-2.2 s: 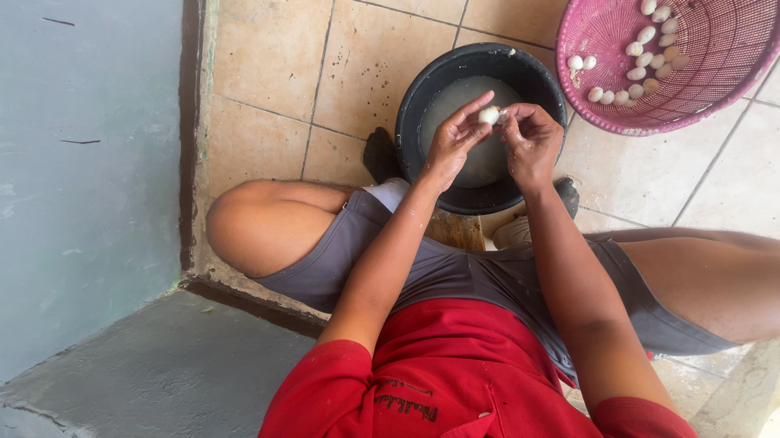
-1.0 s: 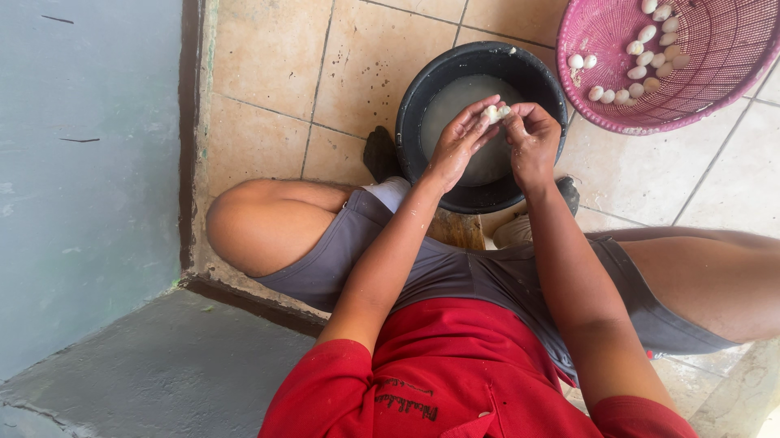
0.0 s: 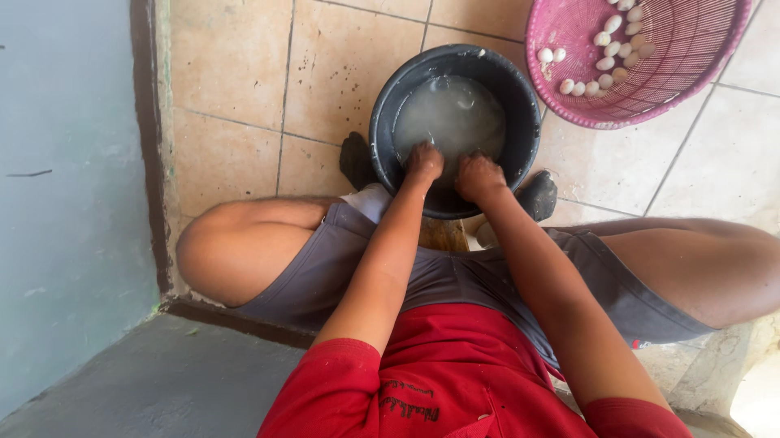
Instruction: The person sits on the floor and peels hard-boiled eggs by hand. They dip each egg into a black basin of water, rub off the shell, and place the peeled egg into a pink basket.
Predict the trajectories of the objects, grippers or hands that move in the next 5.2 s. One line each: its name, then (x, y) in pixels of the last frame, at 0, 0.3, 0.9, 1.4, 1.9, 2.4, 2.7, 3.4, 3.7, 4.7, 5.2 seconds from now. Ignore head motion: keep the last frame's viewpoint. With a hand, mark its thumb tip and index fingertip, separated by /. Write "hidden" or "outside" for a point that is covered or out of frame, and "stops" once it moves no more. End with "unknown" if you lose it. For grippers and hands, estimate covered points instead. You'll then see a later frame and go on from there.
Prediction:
small white boiled egg: hidden hidden (597, 90) (631, 13) stops
small white boiled egg: hidden hidden hidden hidden hidden hidden hidden (459, 150) (456, 145) (452, 131) (454, 132)
left hand: (437, 149)/(431, 144) (439, 161)/(437, 157) (593, 85)/(579, 86) (451, 132)/(454, 125) (436, 167)/(436, 154) (437, 170)/(436, 165) (438, 171)/(438, 163) (458, 145)/(452, 143) (455, 140)/(454, 136) (452, 134)/(457, 124) (453, 137)/(460, 127)
right hand: (458, 180)/(466, 163) (468, 190)/(464, 184) (436, 203)/(433, 191) (446, 191)/(450, 184) (454, 193)/(453, 184) (461, 195)/(458, 190) (457, 185)/(457, 174) (450, 160)/(451, 146) (454, 156)/(455, 141) (459, 143)/(463, 141) (458, 140)/(462, 138)

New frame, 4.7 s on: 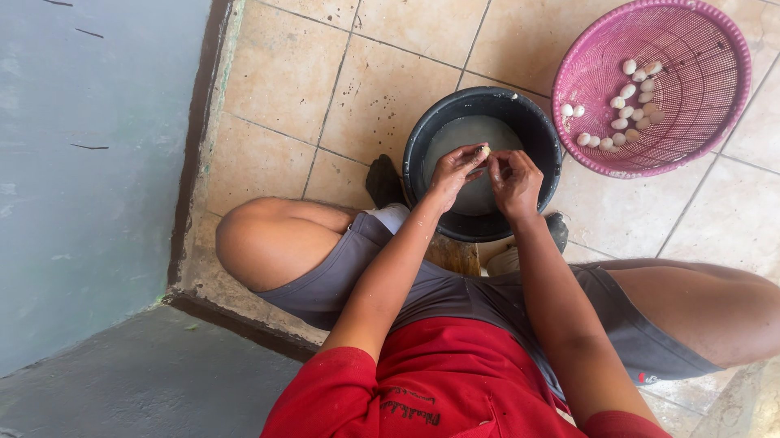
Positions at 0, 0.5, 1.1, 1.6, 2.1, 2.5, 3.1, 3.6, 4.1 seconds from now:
small white boiled egg: (484, 151) (488, 151) (493, 152) (475, 142) (496, 151) (495, 150) (502, 155) (493, 161) (493, 148)
left hand: (483, 154)/(487, 147) (484, 157)/(489, 150) (488, 154)/(500, 146) (472, 143)/(479, 130) (491, 159)/(499, 148) (480, 150)/(494, 145) (481, 153)/(490, 144) (483, 163)/(490, 145) (478, 154)/(482, 139)
right hand: (492, 160)/(495, 159) (492, 156)/(496, 155) (502, 151)/(497, 154) (509, 154)/(511, 154) (499, 158)/(502, 158) (501, 157)/(496, 158) (504, 157)/(501, 158) (543, 147)/(538, 152) (486, 158)/(490, 154)

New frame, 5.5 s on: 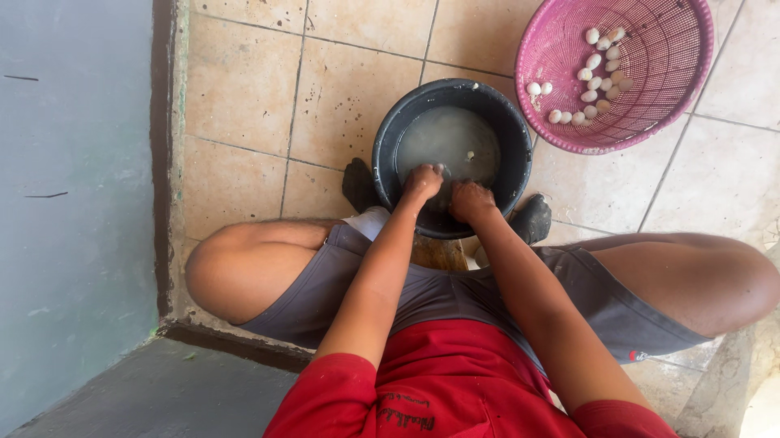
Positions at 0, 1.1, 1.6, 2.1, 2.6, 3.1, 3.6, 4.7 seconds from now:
left hand: (439, 167)/(434, 175) (448, 166)/(449, 160) (452, 167)/(451, 171) (448, 161)/(451, 162) (450, 153)/(451, 149) (454, 153)/(458, 151) (456, 155)/(461, 151) (451, 153)/(459, 140)
right hand: (451, 205)/(459, 188) (452, 198)/(452, 195) (451, 180)/(458, 165) (452, 172)/(450, 153) (453, 159)/(456, 148) (461, 151)/(467, 153) (462, 147)/(466, 149) (474, 147)/(475, 147)

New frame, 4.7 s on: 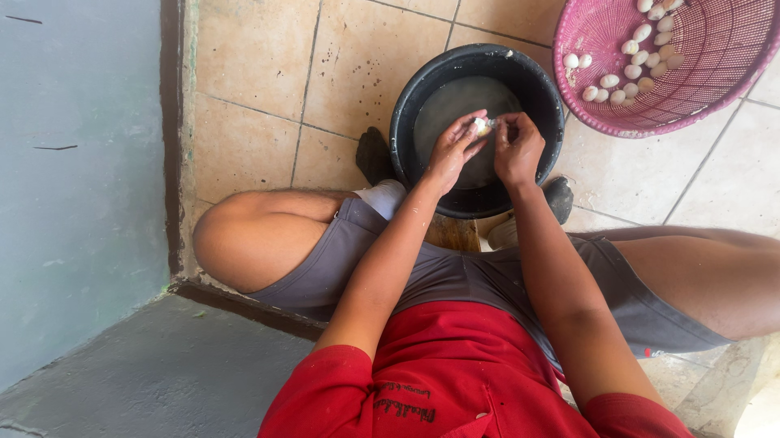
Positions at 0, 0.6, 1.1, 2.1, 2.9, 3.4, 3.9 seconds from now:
left hand: (474, 126)/(484, 113) (473, 124)/(476, 111) (470, 123)/(472, 108) (476, 130)/(481, 113) (457, 116)/(474, 114) (468, 120)/(478, 122) (472, 122)/(481, 121)
right hand: (500, 121)/(501, 121) (491, 126)/(496, 126) (491, 125)/(494, 112) (494, 115)/(492, 118) (489, 120)/(490, 112) stops

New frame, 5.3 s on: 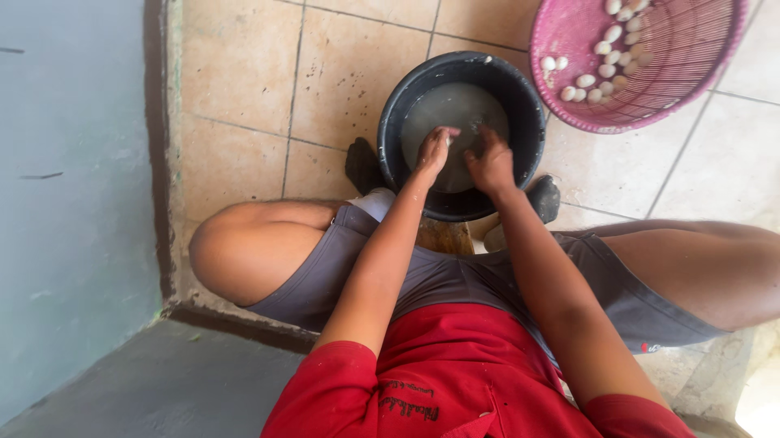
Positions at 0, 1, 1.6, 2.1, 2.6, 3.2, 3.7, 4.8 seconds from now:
small white boiled egg: (446, 140) (457, 114) (581, 48) stops
left hand: (446, 128)/(458, 129) (457, 121)/(466, 108) (569, 94)/(574, 72) (433, 178)/(439, 163) (440, 180)/(446, 169) (458, 145)/(449, 143) (455, 153)/(448, 133) (459, 134)/(466, 136)
right hand: (468, 152)/(481, 126) (465, 164)/(467, 157) (464, 171)/(469, 159) (471, 165)/(474, 155) (469, 189)/(469, 187) (484, 183)/(484, 173) (473, 185)/(471, 177) (464, 149)/(464, 131)

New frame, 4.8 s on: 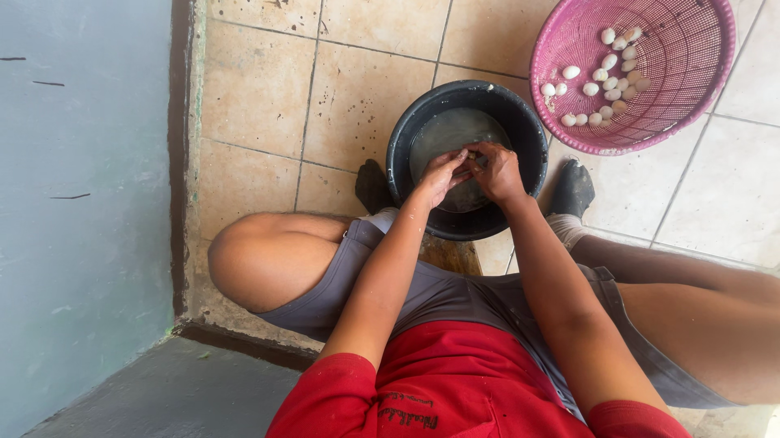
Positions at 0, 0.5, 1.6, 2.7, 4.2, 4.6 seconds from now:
small white boiled egg: (470, 156) (471, 149) (476, 139) (470, 130) (480, 130) (471, 130)
left hand: (464, 151)/(471, 153) (468, 147)/(471, 140) (474, 141)/(479, 136) (465, 126)/(476, 113) (471, 132)/(478, 121) (471, 128)/(480, 122)
right hand: (469, 163)/(468, 146) (477, 155)/(473, 141) (481, 143)/(488, 142) (492, 122)/(488, 127) (488, 131)/(490, 134) (492, 131)/(491, 135)

